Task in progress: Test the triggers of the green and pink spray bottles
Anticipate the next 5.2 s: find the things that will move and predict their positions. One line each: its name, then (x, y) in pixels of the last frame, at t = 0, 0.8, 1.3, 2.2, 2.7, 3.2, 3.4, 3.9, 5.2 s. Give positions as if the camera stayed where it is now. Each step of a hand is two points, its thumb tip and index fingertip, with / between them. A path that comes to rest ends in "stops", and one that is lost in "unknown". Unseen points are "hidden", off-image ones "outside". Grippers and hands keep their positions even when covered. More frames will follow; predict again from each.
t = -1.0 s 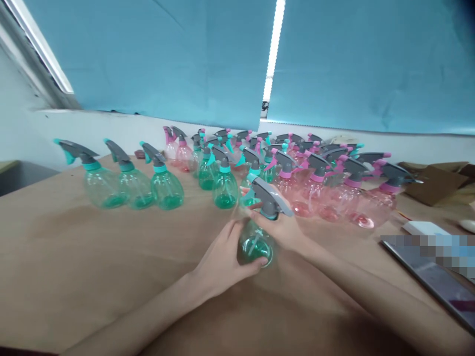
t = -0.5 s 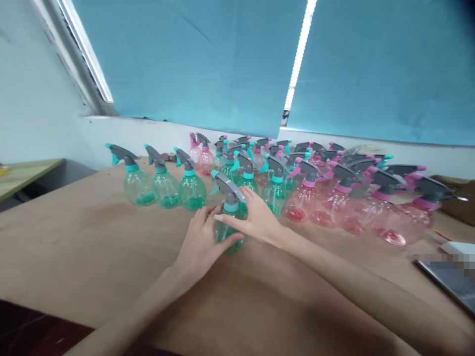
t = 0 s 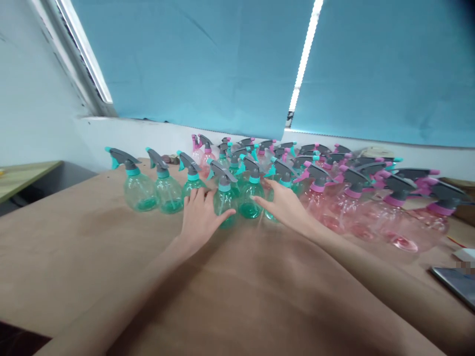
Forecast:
green spray bottle: (252, 193) (252, 195) (270, 226) (356, 261) (360, 255) (364, 248) (364, 248) (362, 249) (370, 251)
left hand: (232, 208)/(217, 194) (233, 197)/(219, 181) (271, 256)/(252, 215) (369, 315)/(338, 244) (322, 297)/(308, 239) (320, 295)/(306, 242) (319, 293)/(304, 244) stops
right hand: (254, 196)/(262, 180) (245, 194)/(257, 186) (262, 232)/(277, 222) (344, 242)/(324, 220) unknown

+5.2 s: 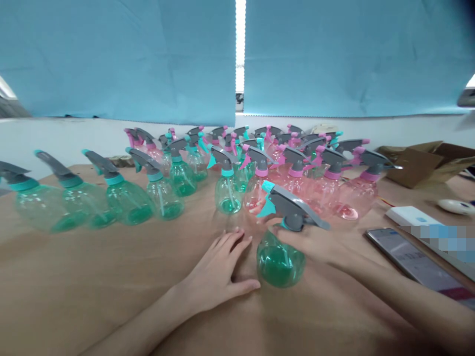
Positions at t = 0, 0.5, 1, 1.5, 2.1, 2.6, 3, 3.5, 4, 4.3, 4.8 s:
right hand: (274, 230)/(257, 216) (270, 228)/(251, 211) (270, 228)/(255, 221) (268, 228)/(262, 229) (273, 231)/(254, 217) (268, 224)/(263, 224) (267, 223)/(262, 224) (268, 225)/(262, 224) (271, 229)/(260, 224) (270, 225)/(268, 231) (268, 228)/(259, 221)

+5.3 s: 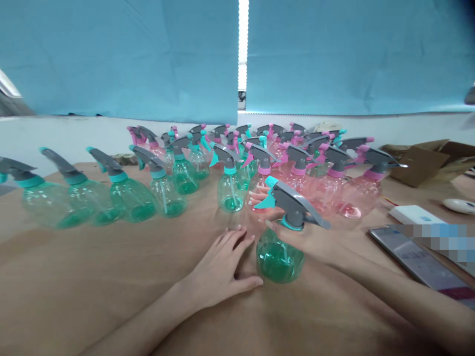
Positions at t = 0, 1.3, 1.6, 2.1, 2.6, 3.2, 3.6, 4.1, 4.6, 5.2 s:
green spray bottle: (284, 241) (285, 242) (284, 242) (284, 242) (283, 242) (273, 243) (238, 216) (229, 192) (231, 188) (231, 188)
green spray bottle: (231, 186) (231, 186) (231, 186) (231, 186) (231, 186) (223, 188) (183, 219) (167, 243) (190, 241) (276, 263)
left hand: (262, 285)/(256, 238) (261, 285)/(255, 238) (262, 285)/(256, 238) (260, 275)/(254, 234) (235, 210)/(211, 189) (238, 201)/(214, 181) (203, 228)/(180, 205) (189, 257)/(171, 226) (213, 261)/(194, 223) unknown
right hand: (271, 223)/(266, 224) (274, 227)/(262, 217) (272, 226)/(261, 216) (272, 224)/(264, 217) (260, 229)/(265, 221) (271, 249)/(272, 224) (235, 219)/(243, 198) (224, 192)/(234, 173) (232, 197)/(237, 184) (261, 238)/(250, 209)

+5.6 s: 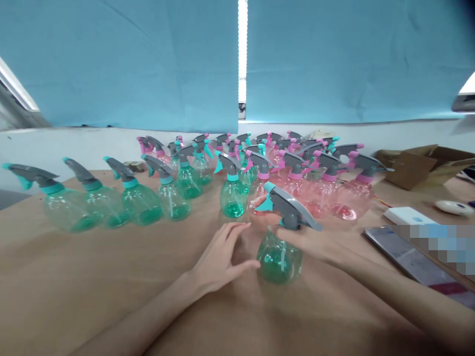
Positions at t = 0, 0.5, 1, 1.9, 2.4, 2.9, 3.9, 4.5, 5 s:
green spray bottle: (282, 243) (283, 239) (281, 239) (277, 238) stops
left hand: (259, 266)/(253, 228) (251, 258)/(249, 229) (254, 267)/(251, 235) stops
right hand: (275, 224)/(256, 204) (276, 229)/(265, 220) unknown

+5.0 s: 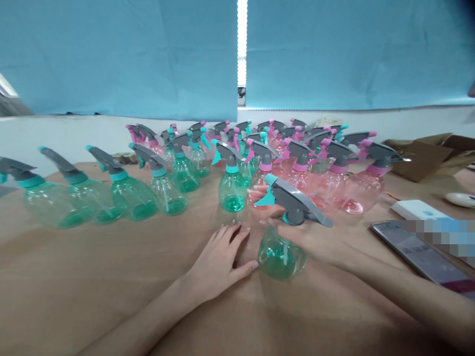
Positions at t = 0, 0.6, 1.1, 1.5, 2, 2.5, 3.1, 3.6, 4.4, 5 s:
right hand: (270, 220)/(264, 214) (277, 225)/(269, 217) (277, 223)/(273, 223) (275, 221)/(270, 224) (272, 218)/(265, 221) (272, 217)/(265, 221) (277, 223)/(257, 205) (274, 218)/(258, 206) (271, 219)/(256, 208) (278, 223)/(269, 218)

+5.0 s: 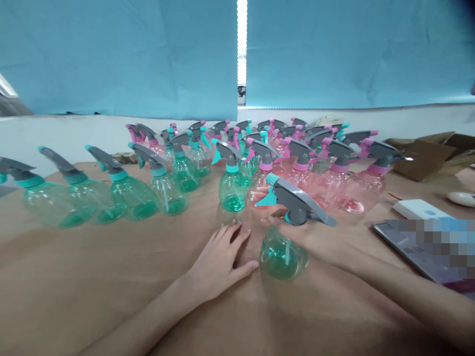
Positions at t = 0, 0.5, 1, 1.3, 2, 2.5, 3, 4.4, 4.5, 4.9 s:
green spray bottle: (287, 238) (288, 237) (288, 238) (288, 238) (286, 237) (288, 240) (286, 246) (197, 190) (197, 190) (190, 191)
left hand: (257, 265)/(252, 233) (257, 265)/(253, 233) (256, 265)/(251, 233) (256, 264)/(251, 233) (256, 263)/(251, 233) (256, 263)/(252, 233) (252, 272)/(247, 243) (228, 318)/(218, 275) (228, 313)/(217, 272) (230, 306)/(219, 266)
right hand: (278, 223)/(270, 218) (273, 220)/(266, 219) (276, 220)/(273, 223) (278, 222)/(274, 224) (270, 219)/(256, 201) (263, 224)/(265, 206) (287, 252)/(292, 223) (191, 189)/(199, 170) (192, 189)/(199, 170) (211, 204)/(213, 190)

